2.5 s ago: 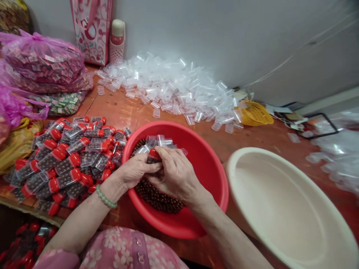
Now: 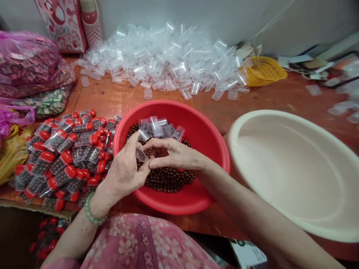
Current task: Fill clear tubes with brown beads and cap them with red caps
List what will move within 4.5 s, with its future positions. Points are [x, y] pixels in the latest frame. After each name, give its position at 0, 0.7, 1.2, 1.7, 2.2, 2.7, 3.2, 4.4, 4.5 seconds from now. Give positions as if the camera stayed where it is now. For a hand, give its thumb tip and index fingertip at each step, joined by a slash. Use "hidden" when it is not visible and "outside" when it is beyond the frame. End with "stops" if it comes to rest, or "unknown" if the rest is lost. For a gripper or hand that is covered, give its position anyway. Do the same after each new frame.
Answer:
clear plastic tube: [142, 155] [147, 159] [144, 149] [137, 167] [144, 156] [146, 155] [151, 150] [143, 146] [141, 146]
red cap: hidden hidden hidden hidden hidden hidden [171, 157] [160, 143] [157, 143]
left hand: [148, 160]/[145, 134] [137, 171]/[141, 148] unknown
right hand: [148, 166]/[140, 154] [147, 170]/[144, 160] [146, 152]/[144, 154] [140, 176]/[132, 169] [145, 170]/[145, 168] [157, 164]/[157, 159] [178, 160]/[172, 161] [173, 140]/[176, 133] [171, 145]/[170, 136]

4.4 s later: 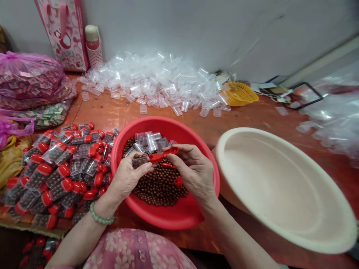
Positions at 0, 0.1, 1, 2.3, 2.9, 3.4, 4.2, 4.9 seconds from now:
clear plastic tube: [140, 160] [139, 160] [146, 165] [146, 166] [145, 164] [145, 163] [166, 143] [148, 153]
red cap: [156, 158] [154, 158] [151, 153] [145, 153] [143, 153] [146, 154] [174, 134] [150, 142]
left hand: [155, 164]/[148, 160] [153, 163]/[147, 159] [163, 171]/[157, 168] [160, 179]/[159, 170] [159, 181]/[159, 170] [158, 170]/[154, 166] [137, 145]/[142, 148] [139, 146]/[148, 149]
right hand: [168, 156]/[170, 149] [166, 160]/[165, 151] [154, 155]/[149, 148] [143, 152]/[142, 150] [142, 152]/[142, 150] [139, 178]/[141, 152] [151, 151]/[165, 132] [142, 159]/[147, 136]

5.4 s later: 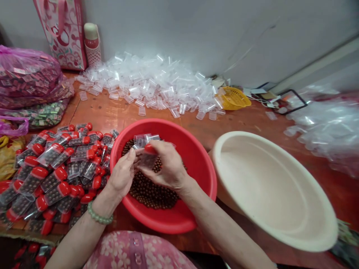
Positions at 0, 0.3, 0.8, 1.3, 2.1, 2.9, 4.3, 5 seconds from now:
clear plastic tube: [147, 160] [146, 159] [143, 168] [132, 168] hidden hidden hidden hidden
red cap: [150, 149] [149, 148] [144, 156] [133, 157] hidden hidden hidden hidden
clear plastic tube: hidden hidden hidden hidden [150, 143] [154, 167] hidden [160, 189]
left hand: [138, 148]/[149, 151] [142, 150]/[151, 154] [139, 144]/[152, 153] [126, 147]/[136, 159] [127, 160]/[133, 154] [143, 174]/[144, 167] [139, 179]/[140, 177] [141, 180]/[143, 183]
right hand: [143, 162]/[153, 140] [141, 164]/[144, 142] [137, 173]/[137, 151] [133, 176]/[134, 146] [147, 150]/[152, 142] [150, 176]/[147, 164] [156, 184]/[151, 187] [161, 203]/[152, 186]

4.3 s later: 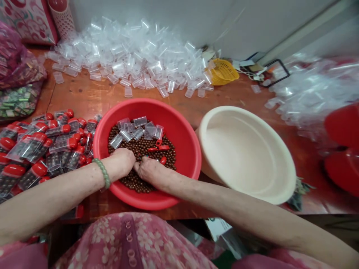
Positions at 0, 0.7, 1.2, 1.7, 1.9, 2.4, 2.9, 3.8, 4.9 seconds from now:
clear plastic tube: hidden hidden [150, 169] [143, 153] [139, 149] [133, 152] [132, 159] [128, 144] [126, 147]
clear plastic tube: hidden [142, 171] [168, 149] hidden hidden hidden hidden [154, 167] [154, 167]
red cap: hidden hidden hidden hidden hidden hidden hidden [152, 151] [137, 143]
left hand: [127, 164]/[128, 162] [128, 164]/[131, 167] [147, 181]/[155, 171] [151, 164]/[156, 155] [146, 157]/[150, 151] [140, 157]/[143, 149] [144, 169]/[147, 161] [136, 149]/[136, 142] [137, 153]/[135, 147]
right hand: [143, 167]/[139, 169] [146, 184]/[137, 170] [165, 160]/[161, 140] [157, 164]/[155, 162] [155, 164]/[153, 164] [157, 175]/[151, 169] [141, 166]/[134, 157] [152, 152]/[150, 152] [140, 141]/[134, 139]

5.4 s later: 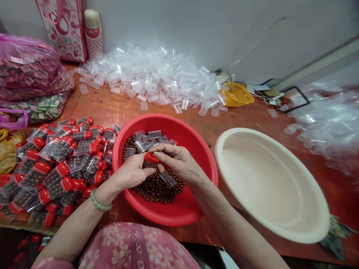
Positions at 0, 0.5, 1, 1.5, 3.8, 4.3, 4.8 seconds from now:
clear plastic tube: [149, 164] [149, 165] [148, 165] [149, 165] hidden hidden [127, 182]
red cap: [151, 158] [149, 157] [149, 158] [149, 158] hidden hidden [128, 172]
right hand: [153, 154]/[148, 154] [154, 159]/[147, 156] [151, 160]/[144, 156] [150, 162]/[146, 161] unknown

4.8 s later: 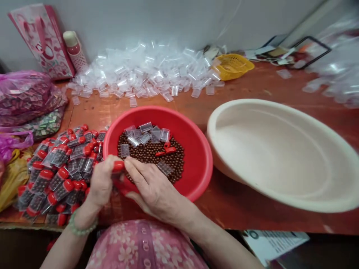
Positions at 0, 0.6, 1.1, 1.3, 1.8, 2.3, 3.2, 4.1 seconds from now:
clear plastic tube: [117, 176] [96, 160] [81, 150] stops
red cap: [118, 167] [102, 156] [90, 148] stops
clear plastic tube: [125, 150] [125, 150] hidden hidden hidden [130, 167] [131, 154] [140, 158]
left hand: [112, 157]/[120, 169] [91, 143]/[86, 135] [117, 145]/[121, 143] [118, 146]/[123, 147] [119, 151]/[124, 152] [135, 171]/[132, 157] [133, 155]/[136, 149] [139, 160]/[143, 157]
right hand: [130, 187]/[125, 163] [159, 152]/[163, 152] [128, 155]/[122, 152] [133, 158]/[127, 159] [138, 181]/[136, 181] [128, 163]/[127, 166] [141, 179]/[139, 185] [143, 151]/[137, 150]

